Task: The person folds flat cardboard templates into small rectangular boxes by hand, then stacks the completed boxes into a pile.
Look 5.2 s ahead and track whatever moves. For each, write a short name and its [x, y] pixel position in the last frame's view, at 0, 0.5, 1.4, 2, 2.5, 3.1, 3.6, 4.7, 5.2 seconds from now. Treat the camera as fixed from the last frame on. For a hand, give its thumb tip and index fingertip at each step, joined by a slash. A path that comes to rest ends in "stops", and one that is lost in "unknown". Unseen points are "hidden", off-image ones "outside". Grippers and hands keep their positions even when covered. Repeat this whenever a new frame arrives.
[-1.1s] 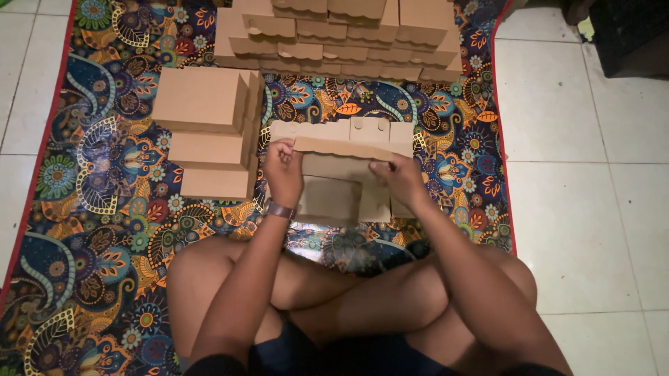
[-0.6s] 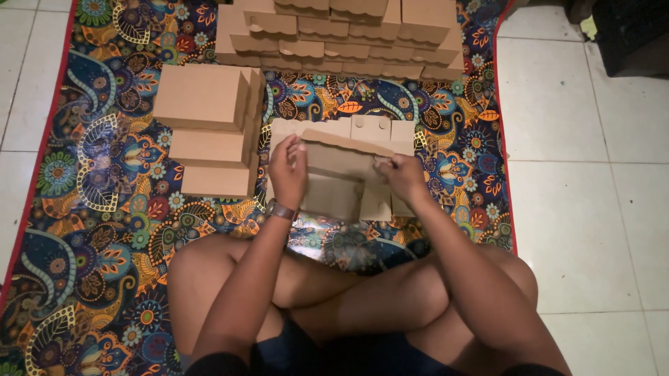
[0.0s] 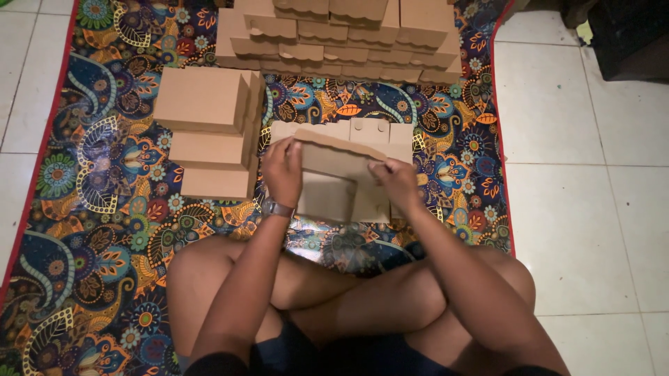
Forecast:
brown cardboard box with scalloped lid: [334, 169] [317, 160] [312, 159] [316, 156] [315, 158] [325, 155] [343, 165] [347, 177] [348, 182]
left hand: [297, 144]/[293, 137] [360, 174]/[347, 179] [343, 174]/[343, 175] [347, 175]/[350, 175] [350, 179]/[347, 170] [347, 177]/[343, 169] [309, 151]/[305, 133] [309, 175]/[312, 156] [317, 185]/[323, 180]
right hand: [369, 167]/[370, 173] [358, 172]/[365, 184] [355, 174]/[356, 172] [350, 176]/[354, 175] [351, 176]/[352, 171] [353, 176]/[365, 158] [374, 165]/[379, 139] [385, 167]/[378, 149] [381, 190]/[374, 174]

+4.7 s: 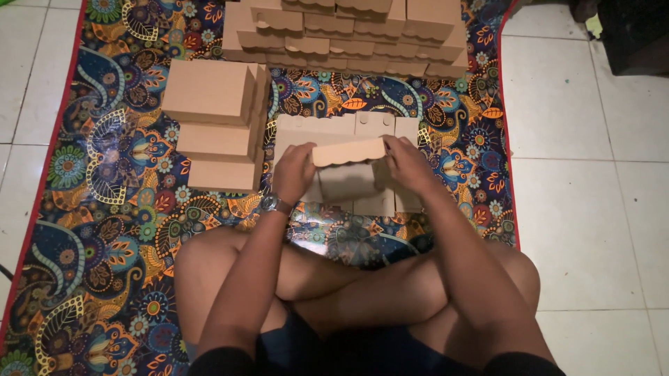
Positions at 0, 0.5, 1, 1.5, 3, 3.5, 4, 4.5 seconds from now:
brown cardboard box with scalloped lid: [349, 166] [350, 172] [349, 173] [346, 167] [338, 149] [333, 143] [349, 125] outside
left hand: [311, 164]/[314, 145] [319, 175]/[325, 170] [325, 196]/[326, 178] [326, 190]/[325, 168] [314, 149]/[302, 132] [322, 148]/[285, 130] [337, 160]/[315, 132] [338, 178]/[335, 159]
right hand: [387, 157]/[381, 138] [384, 179]/[376, 164] [377, 194]/[375, 179] [379, 197]/[362, 169] [367, 157]/[380, 135] [360, 156]/[367, 149] [380, 140]/[384, 128] outside

